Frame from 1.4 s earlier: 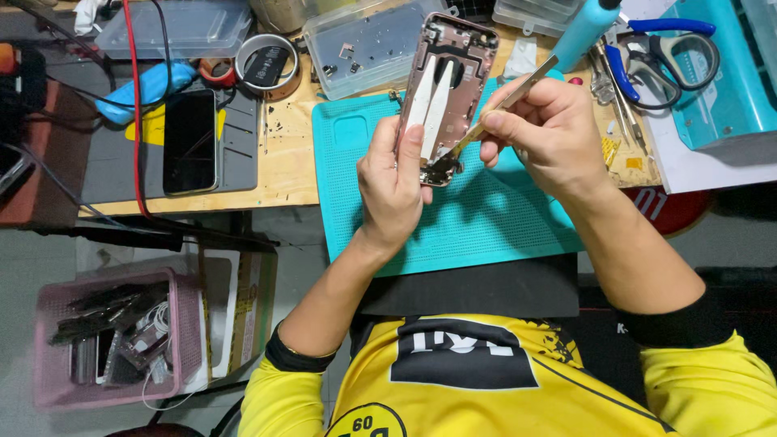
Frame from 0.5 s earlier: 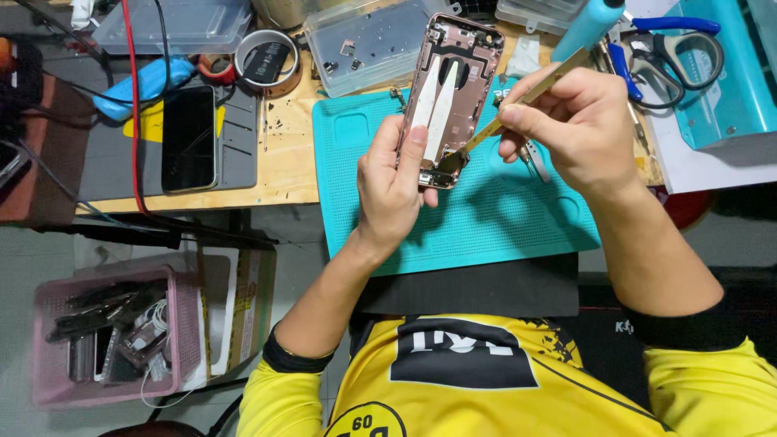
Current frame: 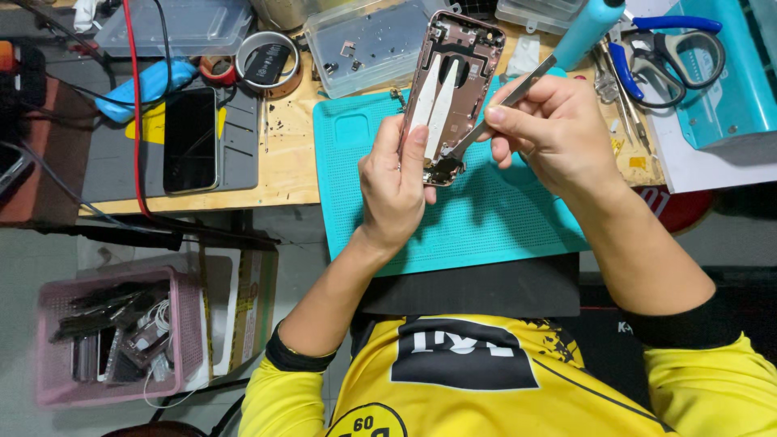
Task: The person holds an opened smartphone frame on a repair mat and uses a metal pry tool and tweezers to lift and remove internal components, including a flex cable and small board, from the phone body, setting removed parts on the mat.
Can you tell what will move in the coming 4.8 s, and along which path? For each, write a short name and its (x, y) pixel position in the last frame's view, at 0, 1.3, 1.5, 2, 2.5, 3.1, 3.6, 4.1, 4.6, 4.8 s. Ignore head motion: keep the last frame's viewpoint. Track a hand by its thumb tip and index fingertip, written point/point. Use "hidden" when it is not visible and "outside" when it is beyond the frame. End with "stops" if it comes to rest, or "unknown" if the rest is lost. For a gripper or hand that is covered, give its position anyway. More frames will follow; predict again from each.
rose gold smartphone frame: (449, 96) (410, 91) (405, 88) (382, 87) (374, 83) (350, 98) (357, 91) (398, 76) (446, 78) (450, 78)
flat metal pry tool: (500, 112) (511, 115) (512, 111) (501, 116) (514, 131) (456, 239) (522, 156) (518, 117) (546, 117) (547, 118)
black charging port flex cable: (444, 169) (430, 156) (429, 154) (419, 150) (419, 145) (404, 161) (410, 152) (430, 141) (463, 138) (466, 138)
left hand: (421, 127)/(429, 127) (399, 125)/(407, 129) (397, 125)/(404, 130) (379, 124)/(388, 130) (376, 122)/(387, 119) (358, 131)/(370, 122) (361, 131)/(372, 121) (389, 115)/(408, 109) (475, 144)/(452, 112) (475, 144)/(455, 114)
right hand: (494, 109)/(490, 109) (500, 117)/(500, 112) (499, 116)/(498, 112) (496, 116)/(492, 114) (495, 133)/(495, 128) (444, 224)/(448, 217) (494, 156)/(494, 149) (504, 121)/(499, 114) (527, 121)/(524, 119) (530, 121)/(525, 121)

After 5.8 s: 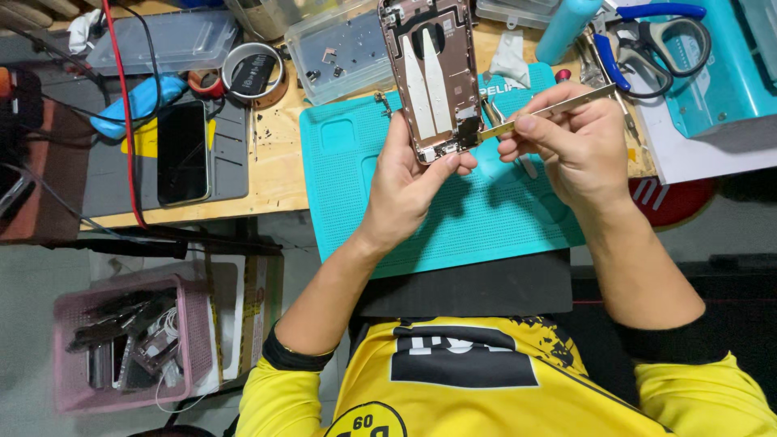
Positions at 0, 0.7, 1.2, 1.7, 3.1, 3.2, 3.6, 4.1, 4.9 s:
rose gold smartphone frame: (432, 78) (437, 78) (462, 93) (440, 96) (422, 96) (423, 96) (421, 93) (411, 88) (411, 85)
flat metal pry tool: (546, 112) (554, 118) (546, 122) (543, 128) (543, 132) (543, 131) (544, 125) (542, 121) (531, 132)
black charging port flex cable: (459, 138) (460, 140) (462, 159) (459, 163) (457, 161) (458, 162) (456, 157) (450, 153) (443, 150)
left hand: (453, 155)/(440, 108) (450, 155)/(449, 117) (463, 181)/(446, 128) (463, 187)/(442, 133) (423, 162)/(444, 135) (423, 161)/(445, 135) (425, 157)/(445, 130) (420, 156)/(438, 125) (419, 144)/(451, 128)
right hand: (524, 117)/(524, 113) (526, 123)/(530, 119) (528, 132)/(531, 128) (524, 137)/(525, 134) (525, 138)/(528, 132) (526, 137)/(528, 132) (522, 132)/(526, 128) (517, 128)/(522, 125) (503, 140)/(512, 139)

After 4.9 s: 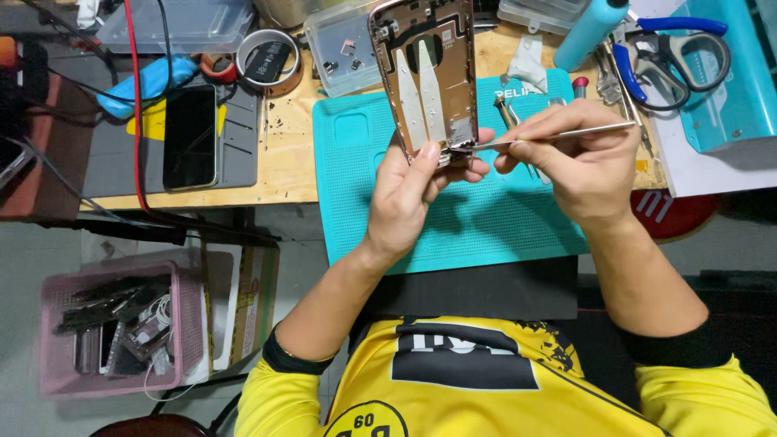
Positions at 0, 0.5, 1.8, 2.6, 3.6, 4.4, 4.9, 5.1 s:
rose gold smartphone frame: (429, 83) (412, 113) (426, 94) (428, 91) (373, 71) (361, 77) (400, 167) (407, 170)
flat metal pry tool: (546, 137) (552, 163) (509, 133) (515, 144) (526, 124) (504, 145) (495, 168) (485, 169)
black charging port flex cable: (456, 151) (444, 161) (441, 169) (441, 170) (410, 125) (407, 124) (401, 107) (399, 111)
left hand: (433, 143)/(466, 129) (452, 172)/(465, 139) (388, 139)/(463, 141) (387, 117)/(467, 124) (378, 122)/(419, 113) (404, 141)/(389, 87) (434, 150)/(377, 103) (431, 151)/(378, 109)
right hand: (517, 144)/(526, 143) (514, 163)/(521, 156) (492, 146)/(497, 143) (493, 157)/(497, 150) (525, 126)/(520, 121) (495, 147)/(490, 137) (484, 166)/(484, 155) (476, 169)/(476, 158)

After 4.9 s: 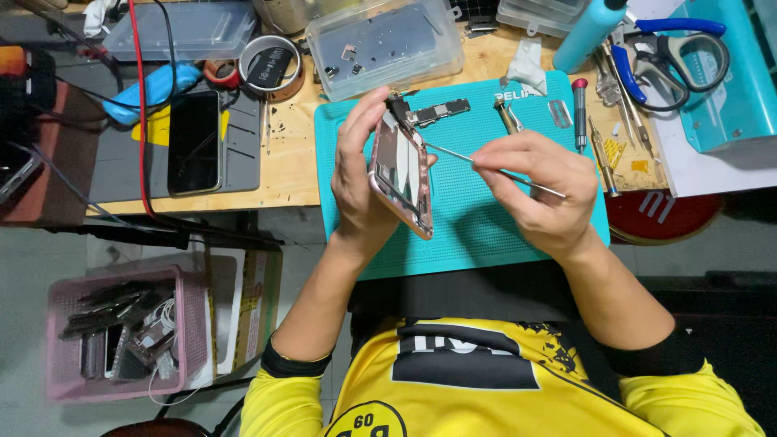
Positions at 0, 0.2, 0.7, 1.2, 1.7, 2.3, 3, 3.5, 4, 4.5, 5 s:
rose gold smartphone frame: (401, 170) (408, 173) (416, 178) (410, 178) (405, 175) (408, 169) (407, 158) (396, 164) (390, 164) (346, 134) (364, 131)
flat metal pry tool: (495, 170) (486, 171) (467, 182) (462, 178) (460, 178) (463, 174) (465, 167) (464, 168) (471, 167) (514, 146) (525, 142)
black charging port flex cable: (401, 110) (399, 115) (397, 123) (396, 122) (393, 119) (397, 112) (403, 110) (398, 110) (405, 111) (402, 112) (425, 107)
left hand: (435, 153)/(377, 107) (431, 154)/(378, 113) (428, 157)/(377, 123) (420, 155)/(375, 123) (418, 154)/(373, 121) (429, 151)/(376, 116) (435, 154)/(382, 104) (428, 149)/(370, 106) (439, 154)/(380, 105) (405, 142)/(360, 84) (415, 136)/(423, 102)
right hand: (485, 168)/(484, 157) (476, 172)/(476, 160) (461, 182)/(458, 170) (465, 186)/(456, 172) (470, 192)/(451, 172) (461, 175)/(459, 164) (472, 179)/(458, 166) (459, 170)/(459, 159) (472, 172)/(462, 164) (491, 148)/(487, 133) (513, 139)/(511, 123)

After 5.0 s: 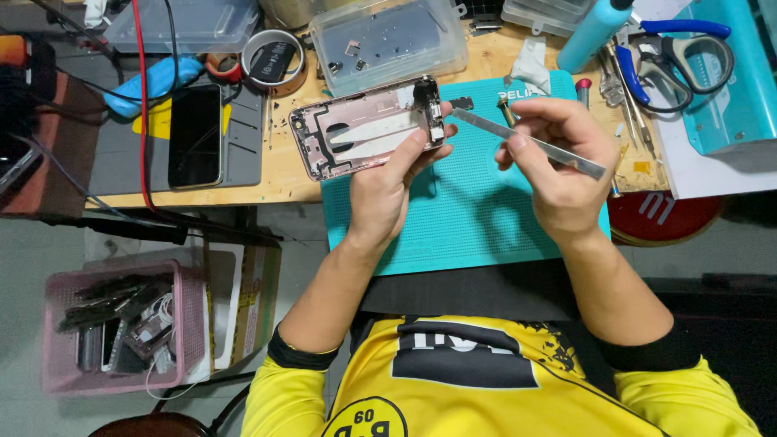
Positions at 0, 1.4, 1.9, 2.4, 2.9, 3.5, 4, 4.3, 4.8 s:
rose gold smartphone frame: (367, 127) (379, 138) (381, 134) (384, 137) (385, 144) (385, 138) (412, 138) (419, 152) (433, 165)
flat metal pry tool: (528, 141) (535, 155) (541, 152) (551, 141) (545, 142) (540, 146) (524, 160) (511, 164) (499, 162)
black charging port flex cable: (429, 104) (442, 116) (444, 113) (453, 115) (455, 120) (451, 118) (458, 111) (452, 113) (452, 114)
left hand: (418, 133)/(426, 100) (431, 143)/(438, 121) (436, 141)/(443, 114) (442, 145)/(453, 126) (439, 149)/(450, 131) (440, 145)/(451, 127) (449, 141)/(426, 80) (441, 149)/(418, 77) (439, 148)/(437, 93)
right hand: (516, 138)/(515, 122) (490, 144)/(488, 137) (497, 141)/(493, 136) (506, 124)/(506, 115) (496, 127)/(497, 117) (498, 131)/(500, 120) (491, 149)/(495, 138) (473, 148)/(477, 141) (470, 148)/(469, 141)

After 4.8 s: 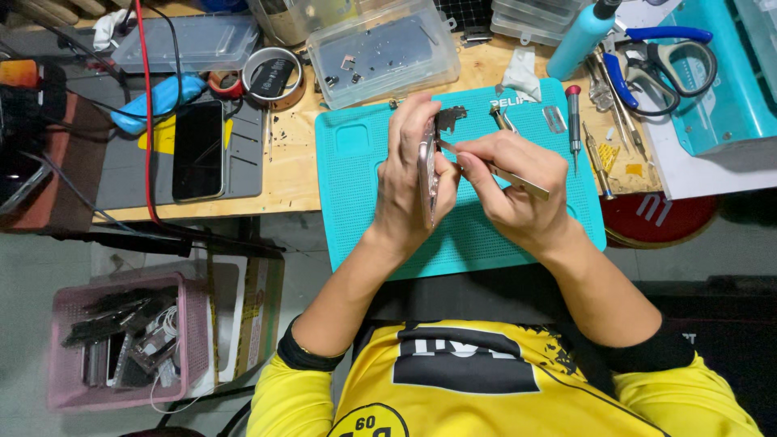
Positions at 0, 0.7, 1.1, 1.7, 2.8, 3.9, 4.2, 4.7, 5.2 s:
rose gold smartphone frame: (429, 172) (422, 172) (429, 175) (421, 175) (389, 164) (392, 174) (395, 175) (336, 144) (303, 147)
flat metal pry tool: (493, 168) (501, 162) (497, 120) (505, 114) (516, 107) (526, 110) (528, 112) (570, 83) (453, 47)
black charging port flex cable: (446, 123) (444, 122) (450, 123) (450, 123) (461, 127) (469, 128) (473, 128) (507, 93) (444, 38)
left hand: (435, 156)/(430, 103) (432, 156)/(425, 104) (449, 160)/(434, 108) (448, 161)/(437, 115) (449, 150)/(419, 105) (446, 159)/(418, 110) (445, 160)/(418, 110) (397, 139)/(355, 88) (346, 145)/(302, 98)
right hand: (464, 155)/(463, 148) (486, 144)/(474, 149) (450, 147)/(458, 129) (449, 146)/(456, 134) (460, 135)/(467, 142) (468, 142)/(474, 140) (471, 141)/(476, 139) (499, 104)/(508, 99) (447, 45)/(445, 34)

